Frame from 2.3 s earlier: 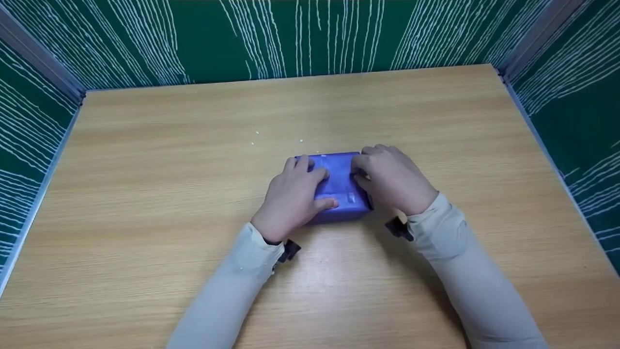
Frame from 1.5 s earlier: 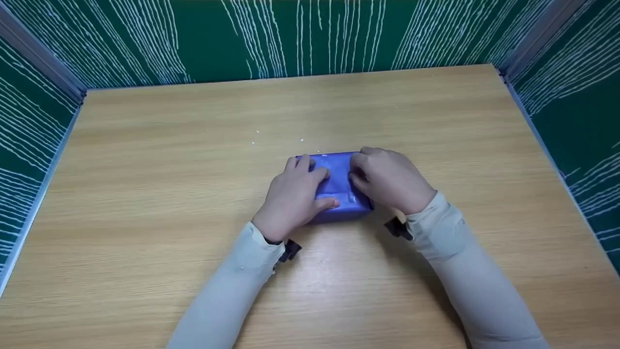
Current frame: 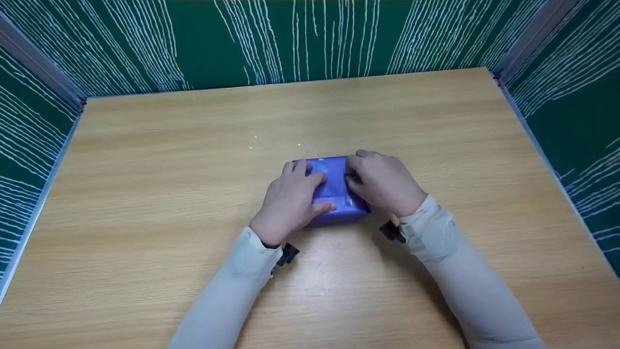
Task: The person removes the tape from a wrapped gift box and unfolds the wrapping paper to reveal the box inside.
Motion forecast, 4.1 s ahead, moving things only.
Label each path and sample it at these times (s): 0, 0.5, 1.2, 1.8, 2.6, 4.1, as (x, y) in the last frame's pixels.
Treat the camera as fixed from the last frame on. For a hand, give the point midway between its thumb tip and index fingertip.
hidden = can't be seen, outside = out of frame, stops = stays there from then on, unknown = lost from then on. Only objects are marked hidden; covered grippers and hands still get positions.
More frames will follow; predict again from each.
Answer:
right hand: (363, 174) (361, 173) (365, 175) (364, 175) (370, 173) (392, 173)

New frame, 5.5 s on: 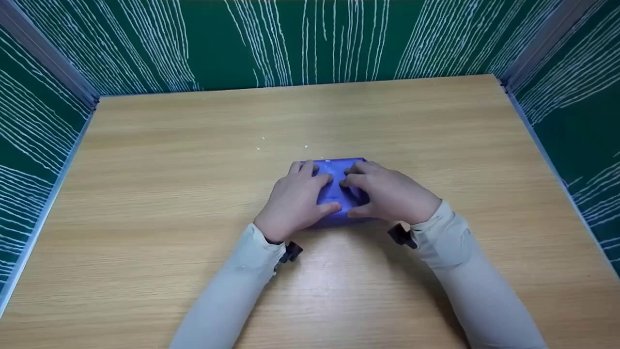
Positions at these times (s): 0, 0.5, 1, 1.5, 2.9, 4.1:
left hand: (348, 191) (346, 188) (337, 190) (326, 194) (326, 201) (317, 190)

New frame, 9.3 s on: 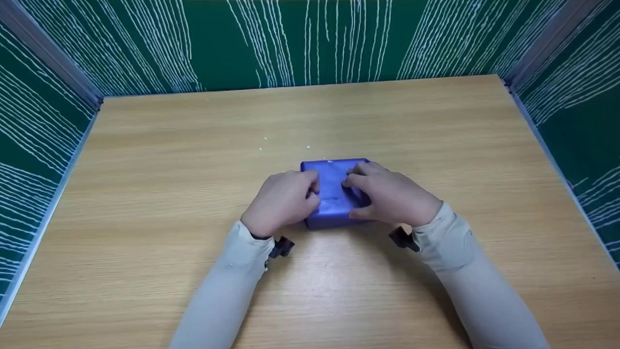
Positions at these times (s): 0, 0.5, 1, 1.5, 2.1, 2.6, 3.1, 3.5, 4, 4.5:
left hand: (325, 193) (321, 197) (320, 192) (313, 191) (306, 191) (302, 195) (282, 206) (341, 181) (346, 198) (346, 198)

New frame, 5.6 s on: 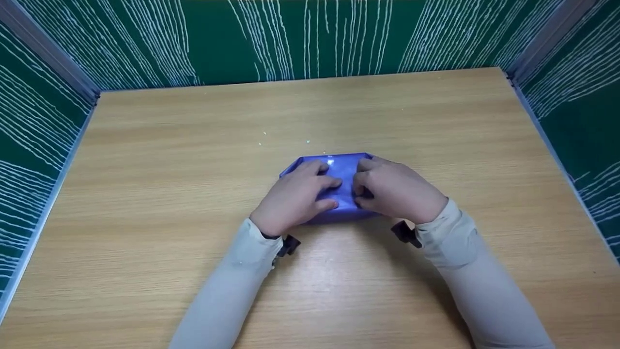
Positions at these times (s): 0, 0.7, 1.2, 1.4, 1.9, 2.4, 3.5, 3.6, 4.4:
right hand: (372, 196) (375, 186) (376, 180) (373, 189) (373, 191) (377, 182) (378, 187) stops

